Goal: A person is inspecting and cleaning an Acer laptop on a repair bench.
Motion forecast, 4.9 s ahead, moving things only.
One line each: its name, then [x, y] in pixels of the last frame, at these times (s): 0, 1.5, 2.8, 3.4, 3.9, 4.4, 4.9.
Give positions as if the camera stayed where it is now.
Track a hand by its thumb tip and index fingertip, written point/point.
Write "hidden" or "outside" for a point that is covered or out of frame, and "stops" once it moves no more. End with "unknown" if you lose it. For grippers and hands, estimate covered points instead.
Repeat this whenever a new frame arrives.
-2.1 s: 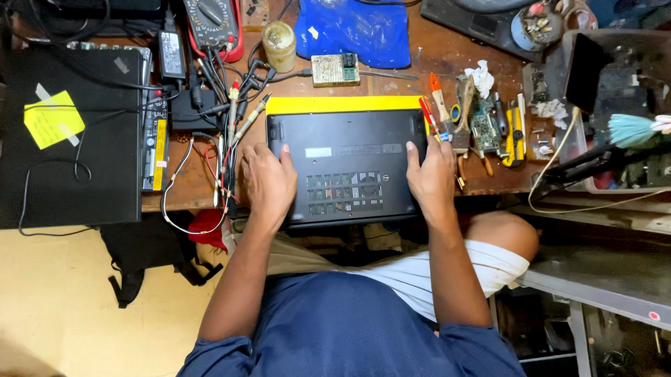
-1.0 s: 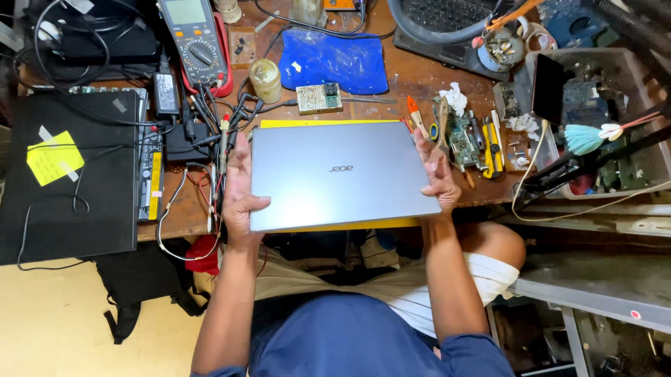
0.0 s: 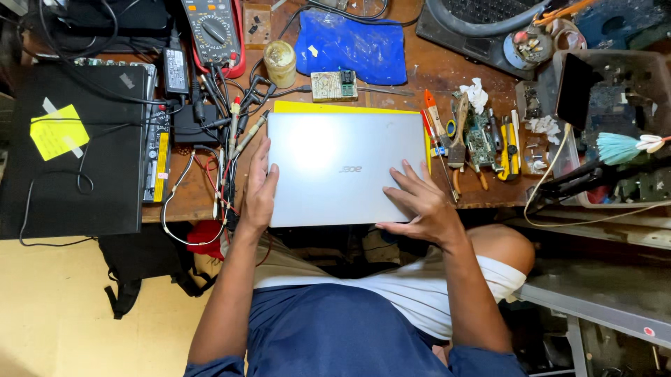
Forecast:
silver Acer laptop: [346, 170] [351, 155] [349, 119] [348, 112] stops
left hand: [278, 170]/[269, 140] [273, 108]/[278, 105] [263, 72]/[269, 86] [271, 109]/[262, 82] stops
right hand: [376, 229]/[381, 192] [437, 125]/[428, 116] [430, 81]/[422, 90] [414, 136]/[412, 119] [415, 139]/[411, 124] [412, 141]/[407, 127] [323, 146]/[328, 114]

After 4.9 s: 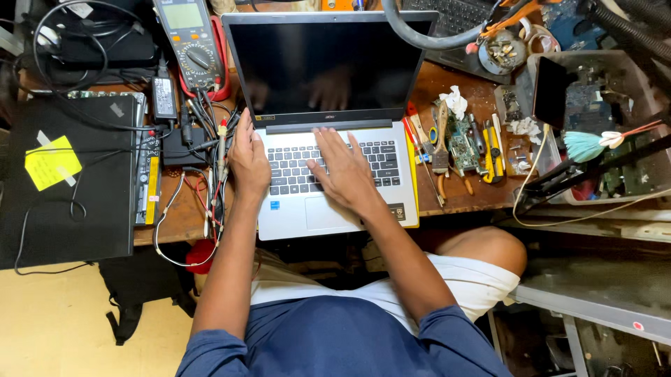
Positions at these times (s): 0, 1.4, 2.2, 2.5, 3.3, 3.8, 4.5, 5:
silver Acer laptop: [330, 131] [297, 156] [296, 150] [296, 147] [331, 133] stops
left hand: [253, 136]/[247, 110] [222, 162]/[222, 140] [222, 161]/[230, 140] [221, 161]/[223, 136] [263, 136]/[249, 115] [262, 143]/[250, 122] [264, 135]/[256, 112] [264, 131]/[255, 108]
right hand: [306, 166]/[310, 134] [388, 232]/[393, 204] [378, 244]/[382, 211] [390, 224]/[389, 198] [406, 184]/[411, 171] [405, 180]/[416, 171] [401, 178]/[418, 171] [395, 181]/[415, 174]

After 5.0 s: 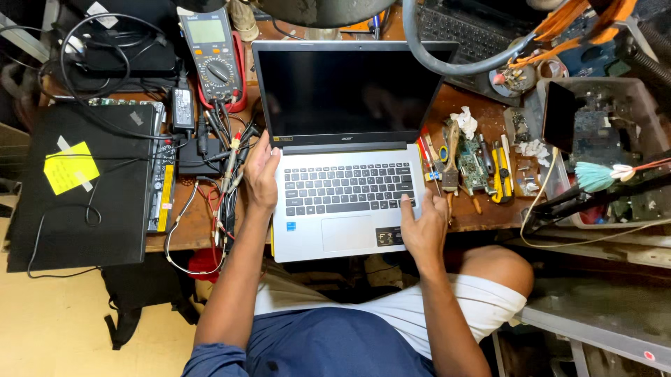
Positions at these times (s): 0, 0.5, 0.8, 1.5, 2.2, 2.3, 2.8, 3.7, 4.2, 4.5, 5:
left hand: [281, 145]/[272, 122] [271, 151]/[267, 127] [270, 158]/[276, 140] [287, 177]/[295, 165] [286, 176]/[294, 165] [285, 176]/[295, 170] [281, 171]/[291, 180] [286, 175]/[296, 181] [287, 174]/[297, 178] [290, 174]/[298, 178] [293, 175]/[301, 178]
right hand: [405, 198]/[425, 191] [400, 199]/[423, 192] [406, 196]/[425, 185] [415, 171]/[407, 160] [422, 169]/[412, 159] [424, 170]/[413, 157] [420, 170]/[410, 160] stops

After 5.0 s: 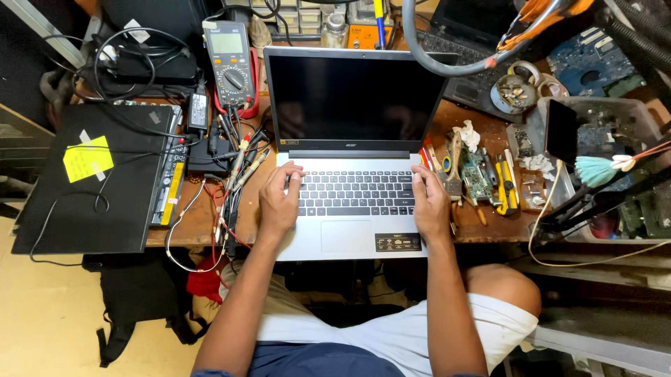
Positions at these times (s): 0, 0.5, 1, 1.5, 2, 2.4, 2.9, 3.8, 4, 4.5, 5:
left hand: [295, 174]/[302, 178] [293, 173]/[302, 177] [294, 174]/[302, 176] [333, 186]/[311, 163] [310, 179]/[289, 163] [313, 183]/[290, 165] stops
right hand: [417, 176]/[411, 168] [415, 176]/[411, 168] [414, 176]/[411, 169] [357, 182]/[386, 166] [343, 174]/[350, 156] [292, 147]/[290, 157] [397, 121]/[386, 125] [342, 133]/[333, 141] [407, 132]/[399, 136] [317, 139]/[311, 142] [388, 111]/[376, 116]

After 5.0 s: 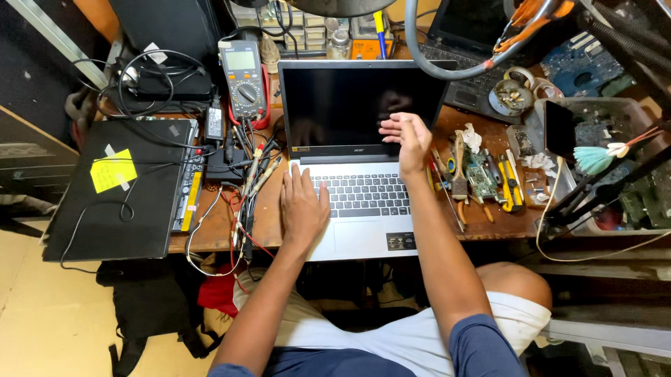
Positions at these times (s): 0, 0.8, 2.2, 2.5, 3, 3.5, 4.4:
left hand: [322, 185]/[308, 172] [321, 185]/[308, 173] [334, 189]/[318, 172] [333, 191]/[320, 172] [330, 188]/[322, 174] stops
right hand: [395, 116]/[383, 122] [301, 112]/[278, 114] [389, 198]/[403, 173] [387, 198]/[401, 173] [397, 193]/[416, 171] [399, 195]/[419, 171] [401, 194]/[421, 172]

